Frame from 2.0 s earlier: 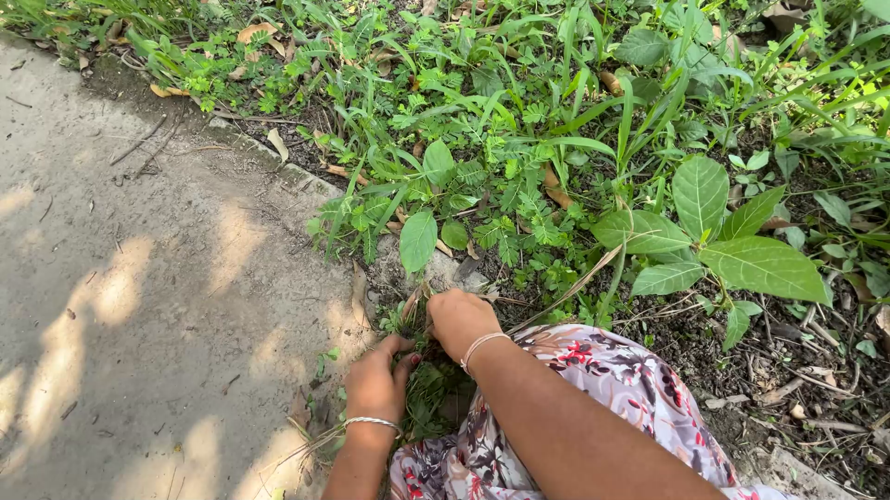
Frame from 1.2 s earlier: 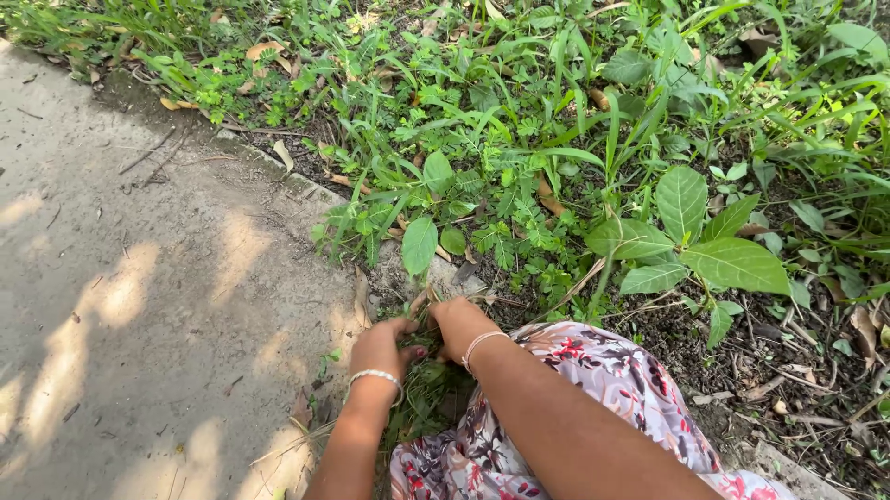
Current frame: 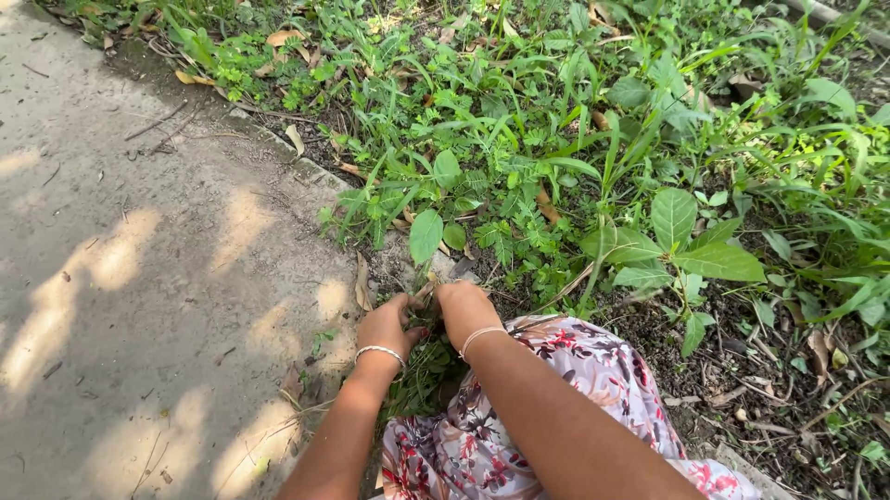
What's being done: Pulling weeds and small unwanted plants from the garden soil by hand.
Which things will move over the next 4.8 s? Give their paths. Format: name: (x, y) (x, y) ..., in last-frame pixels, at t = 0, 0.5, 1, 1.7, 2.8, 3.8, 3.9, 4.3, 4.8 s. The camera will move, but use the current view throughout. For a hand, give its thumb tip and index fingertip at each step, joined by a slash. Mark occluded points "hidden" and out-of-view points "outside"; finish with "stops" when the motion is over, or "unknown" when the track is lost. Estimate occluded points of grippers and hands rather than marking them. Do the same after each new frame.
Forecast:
bunch of pulled green weeds: (421, 358) (426, 354) (425, 354) (427, 353) (430, 355) (492, 374) (492, 374) hidden hidden
left hand: (421, 337)/(417, 308) (436, 338)/(398, 291) (449, 363)/(402, 295) (445, 357)/(399, 292) (440, 358)/(406, 297) (755, 263)/(767, 230) (850, 306)/(863, 281) (852, 362)/(864, 345) (768, 311)/(765, 301)
right hand: (452, 310)/(446, 305) (447, 310)/(437, 305) (433, 331)/(429, 308) (446, 315)/(437, 303) (440, 310)/(436, 308) outside outside outside outside

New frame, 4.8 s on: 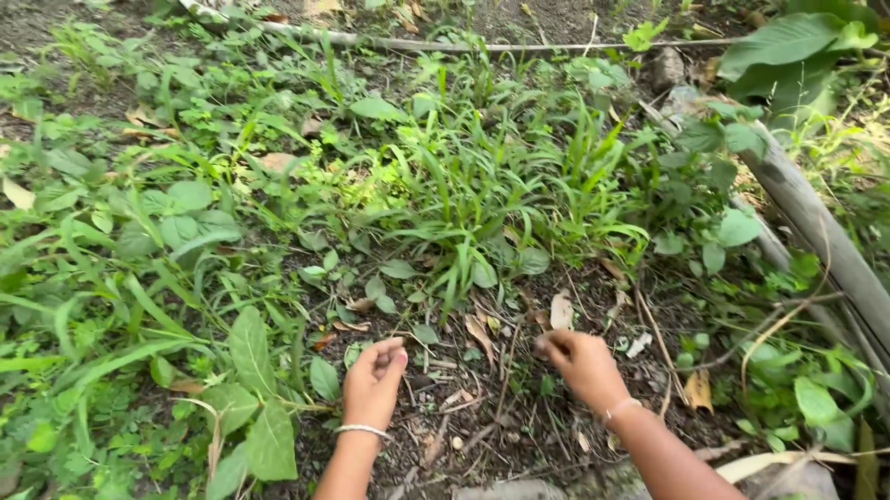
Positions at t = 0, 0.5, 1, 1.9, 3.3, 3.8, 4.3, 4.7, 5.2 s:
left hand: (402, 356)/(400, 344) (410, 374)/(416, 372) (405, 372)/(415, 361) (404, 355)/(412, 346) (424, 343)/(416, 330) (445, 353)/(435, 335) (450, 349)/(442, 340) (317, 379)/(322, 361) (343, 399)/(328, 379)
right hand: (543, 346)/(542, 338) (511, 392)/(513, 375) (511, 368)/(508, 361) (425, 338)/(427, 328) (480, 377)/(475, 357) (476, 373)/(470, 357) (476, 376)/(470, 361) (459, 402)/(455, 387) (353, 451)/(326, 393)

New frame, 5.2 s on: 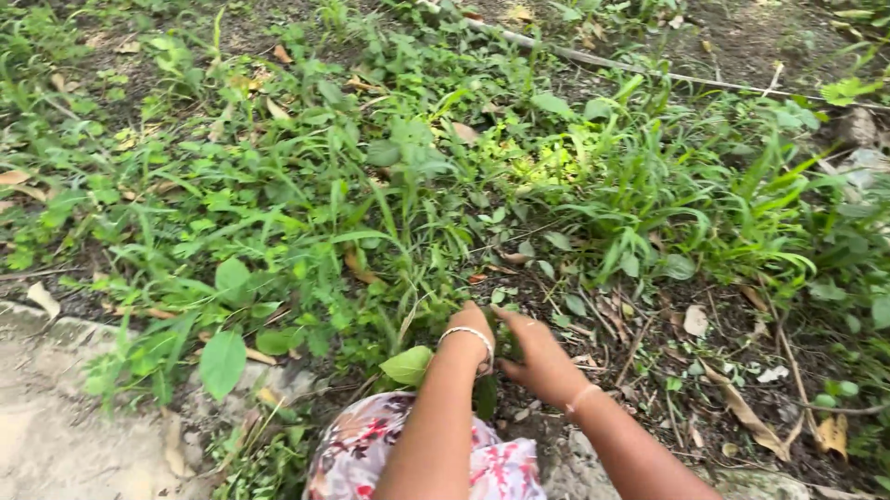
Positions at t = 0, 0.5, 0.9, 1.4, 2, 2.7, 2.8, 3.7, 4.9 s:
small green weed sprig: hidden hidden hidden hidden hidden hidden hidden (463, 271) (445, 280)
left hand: (479, 331)/(466, 312) (451, 303)/(453, 299) (444, 299)/(443, 292) (420, 290)/(413, 270) (437, 275)/(429, 263) (455, 263)/(452, 262) (466, 262)/(463, 262) (453, 284)/(457, 273) (430, 280)/(436, 275)
right hand: (501, 364)/(496, 308) (545, 388)/(514, 367) (573, 377)/(532, 356) (489, 337)/(502, 336) (453, 302)/(462, 294) (455, 308)/(459, 306) (456, 309)/(460, 306) (469, 294)/(470, 288) (438, 321)/(440, 313)

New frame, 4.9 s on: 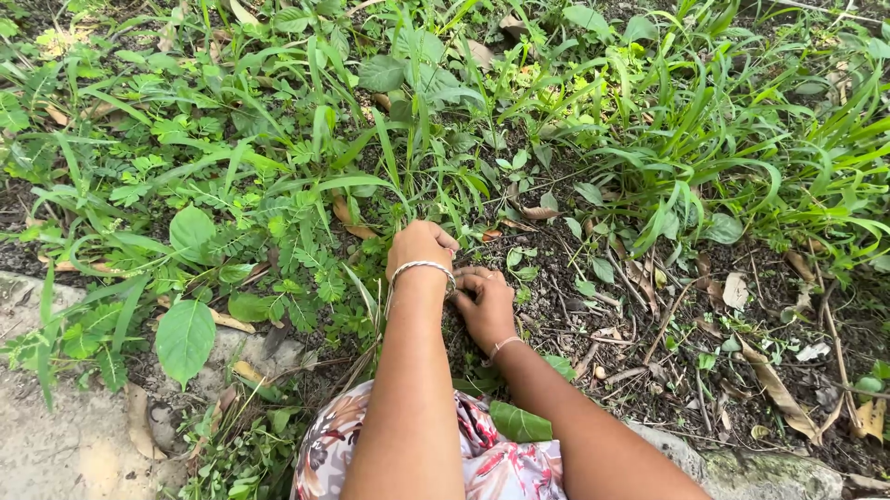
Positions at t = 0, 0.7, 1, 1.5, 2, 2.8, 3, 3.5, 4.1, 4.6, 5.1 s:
small green weed sprig: (464, 250) (466, 254) (477, 249) (647, 270) (678, 290) (642, 284) (651, 284) (662, 291) (682, 305) (694, 304) (697, 301)
left hand: (449, 252)/(455, 246) (444, 257)/(451, 248) (448, 248)/(452, 243) (594, 304)/(597, 301) (665, 330)/(662, 315) (643, 314)/(639, 305) (651, 315)/(646, 305) (656, 319)/(649, 318) (665, 330)/(664, 322) (670, 333)/(665, 325) (665, 335)/(658, 330)
right hand: (454, 297)/(457, 287) (470, 276)/(470, 277) (483, 269)/(484, 272) (647, 299)/(642, 286) (678, 319)/(673, 309) (660, 321)/(652, 298) (661, 324)/(660, 294) (665, 322)/(668, 306) (673, 324)/(673, 310) (681, 325)/(678, 305) (682, 324)/(680, 305)

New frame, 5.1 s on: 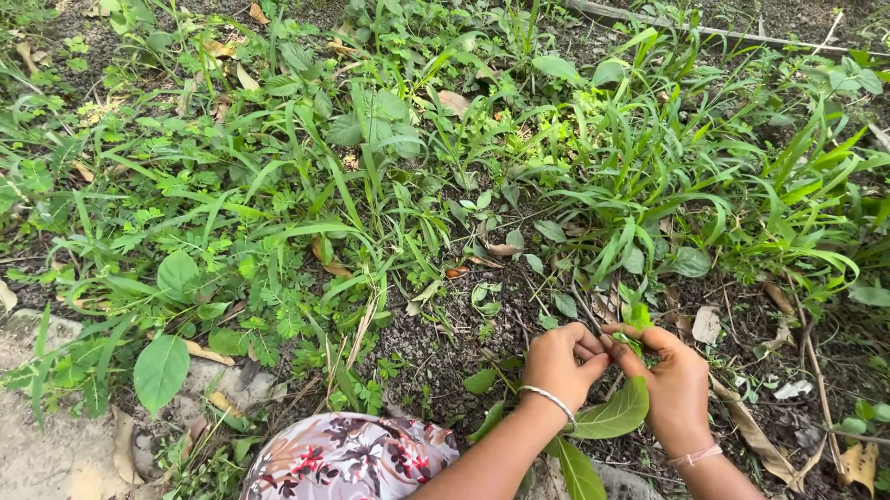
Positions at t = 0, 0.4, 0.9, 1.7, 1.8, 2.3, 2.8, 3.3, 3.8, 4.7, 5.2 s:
small green weed sprig: (633, 322) (639, 323) (658, 306) (442, 311) (434, 328) (441, 321) (457, 290) (522, 278) (598, 265) (738, 357) (703, 358)
left hand: (604, 357)/(597, 352) (600, 355)/(596, 351) (654, 376)/(648, 351) (636, 314)/(630, 283) (633, 312)/(631, 285) (628, 311)/(629, 290) (600, 294)/(595, 273) (427, 256)/(424, 242) (399, 280)/(378, 255) (427, 312)/(426, 307) (417, 350)/(406, 340)
right hand: (617, 345)/(616, 327) (610, 349)/(609, 331) (616, 313)/(610, 303) (456, 309)/(451, 294) (436, 331)/(422, 314) (449, 303)/(446, 303) (478, 285)/(461, 276) (453, 312)/(446, 302) (563, 274)/(569, 264) (701, 376)/(693, 359) (680, 382)/(682, 380)

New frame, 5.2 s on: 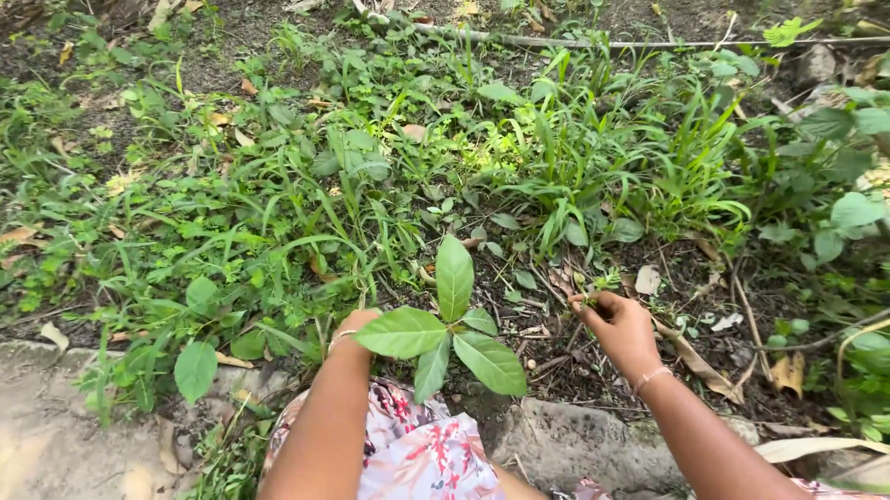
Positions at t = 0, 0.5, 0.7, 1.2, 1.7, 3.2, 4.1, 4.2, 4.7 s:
small green weed sprig: (597, 287) (592, 293) (594, 294) (595, 295) (593, 295) (583, 294) (706, 282) (714, 281) (667, 288)
left hand: (389, 331)/(380, 326) (395, 321)/(391, 321) (391, 316)/(384, 320) (394, 323)/(396, 314) (404, 328)/(413, 318) (374, 304)/(364, 307) (674, 292)/(658, 290) (674, 302)/(660, 298) (657, 318)/(650, 313)
right hand: (581, 308)/(587, 309) (580, 316)/(577, 306) (584, 319)/(579, 308) (584, 318)/(587, 308) (582, 319)/(585, 308) (574, 317)/(573, 308) (689, 302)/(677, 297) (689, 299)/(675, 297) (664, 308)/(653, 303)

